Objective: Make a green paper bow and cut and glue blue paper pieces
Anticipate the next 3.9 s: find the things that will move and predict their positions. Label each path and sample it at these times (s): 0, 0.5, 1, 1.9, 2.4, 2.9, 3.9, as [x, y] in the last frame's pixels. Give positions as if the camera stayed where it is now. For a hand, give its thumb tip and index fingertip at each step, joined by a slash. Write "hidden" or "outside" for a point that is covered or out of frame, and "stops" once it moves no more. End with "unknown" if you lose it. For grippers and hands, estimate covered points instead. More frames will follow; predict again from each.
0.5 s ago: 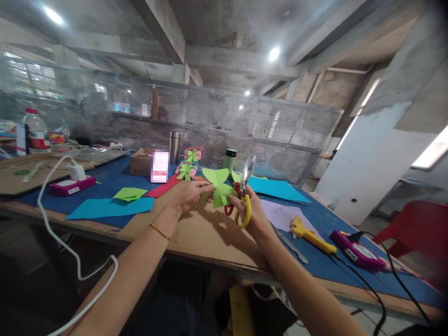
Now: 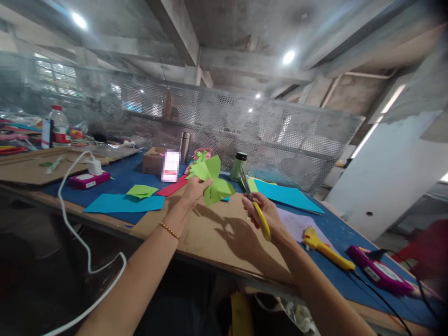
scissors with yellow and red handles: [253, 201] [245, 212] [246, 209] [245, 209] [250, 211] [253, 213] [256, 215]
right hand: [241, 199]/[242, 199] [233, 212]/[237, 214] [234, 210]/[238, 213] [233, 210]/[236, 213] [236, 213]/[242, 216] [240, 214]/[241, 215] [243, 221]/[249, 223]

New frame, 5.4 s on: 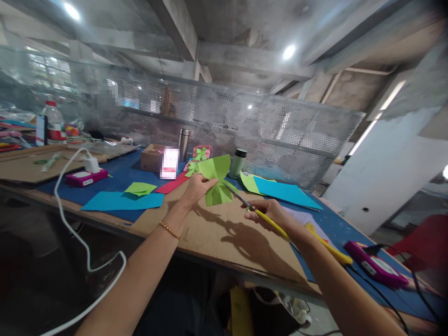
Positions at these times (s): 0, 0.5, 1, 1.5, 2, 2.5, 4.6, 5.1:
green paper bow cutout: [216, 180] [217, 182] [219, 183] [220, 184] [220, 184] [220, 185] [201, 162] [201, 164]
scissors with yellow and red handles: [254, 210] [255, 212] [253, 212] [255, 213] [255, 213] [255, 213] [244, 191] [235, 197]
right hand: [241, 215]/[242, 214] [243, 218]/[242, 214] [242, 220]/[241, 217] [243, 221]/[246, 222] [243, 221]/[242, 217] [243, 221]/[242, 216] [234, 185]/[237, 196] [224, 196]/[233, 207]

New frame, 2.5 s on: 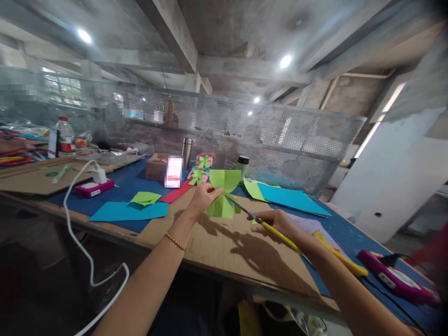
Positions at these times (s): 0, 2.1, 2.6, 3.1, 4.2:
green paper bow cutout: [224, 193] [204, 170] [204, 172] [206, 173] hidden
scissors with yellow and red handles: [260, 221] [248, 199] [239, 206] stops
left hand: [224, 190]/[218, 197] [210, 171]/[205, 174] stops
right hand: [248, 231]/[247, 225] [237, 194]/[241, 204] [228, 204]/[238, 216] [226, 206]/[238, 217] [225, 207]/[237, 217]

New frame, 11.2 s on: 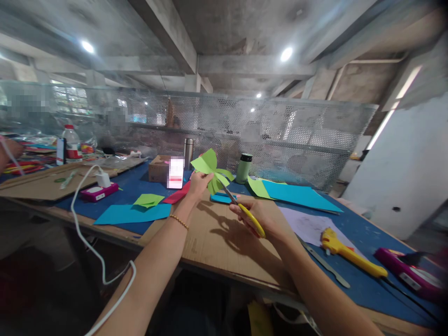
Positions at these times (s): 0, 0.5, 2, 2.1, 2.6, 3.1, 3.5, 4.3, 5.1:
green paper bow cutout: [211, 172] [211, 172] [213, 173] [215, 173] [215, 175] [215, 175] [210, 170] [232, 182] [213, 171]
scissors with yellow and red handles: [239, 204] [239, 205] [239, 204] [239, 204] [239, 204] [238, 204] [247, 201] hidden hidden
left hand: [215, 174]/[213, 180] [215, 174]/[213, 179] [221, 175]/[217, 174] [222, 176]/[217, 174] [223, 178]/[219, 175] [222, 177]/[218, 174] [215, 173]/[212, 171] [240, 187]/[238, 186] [221, 175]/[217, 173]
right hand: [227, 207]/[237, 215] [227, 207]/[235, 214] [228, 204]/[233, 212] [228, 204]/[232, 211] [228, 206]/[235, 212] [228, 206]/[236, 214] [237, 205]/[239, 205] unknown

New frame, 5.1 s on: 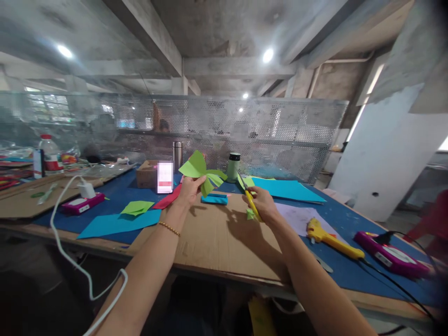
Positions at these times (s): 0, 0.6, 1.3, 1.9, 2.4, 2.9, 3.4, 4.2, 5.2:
green paper bow cutout: [202, 173] [197, 170] [202, 173] [202, 174] [202, 174] [190, 167] [198, 170] stops
scissors with yellow and red handles: hidden [241, 201] [238, 205] [239, 204] [239, 202] [236, 204] [234, 204] stops
left hand: [209, 176]/[205, 175] [203, 173]/[200, 172] [209, 177]/[206, 176] [209, 178]/[206, 176] [209, 178]/[205, 178] [198, 169]/[194, 171] [205, 172]/[201, 172] stops

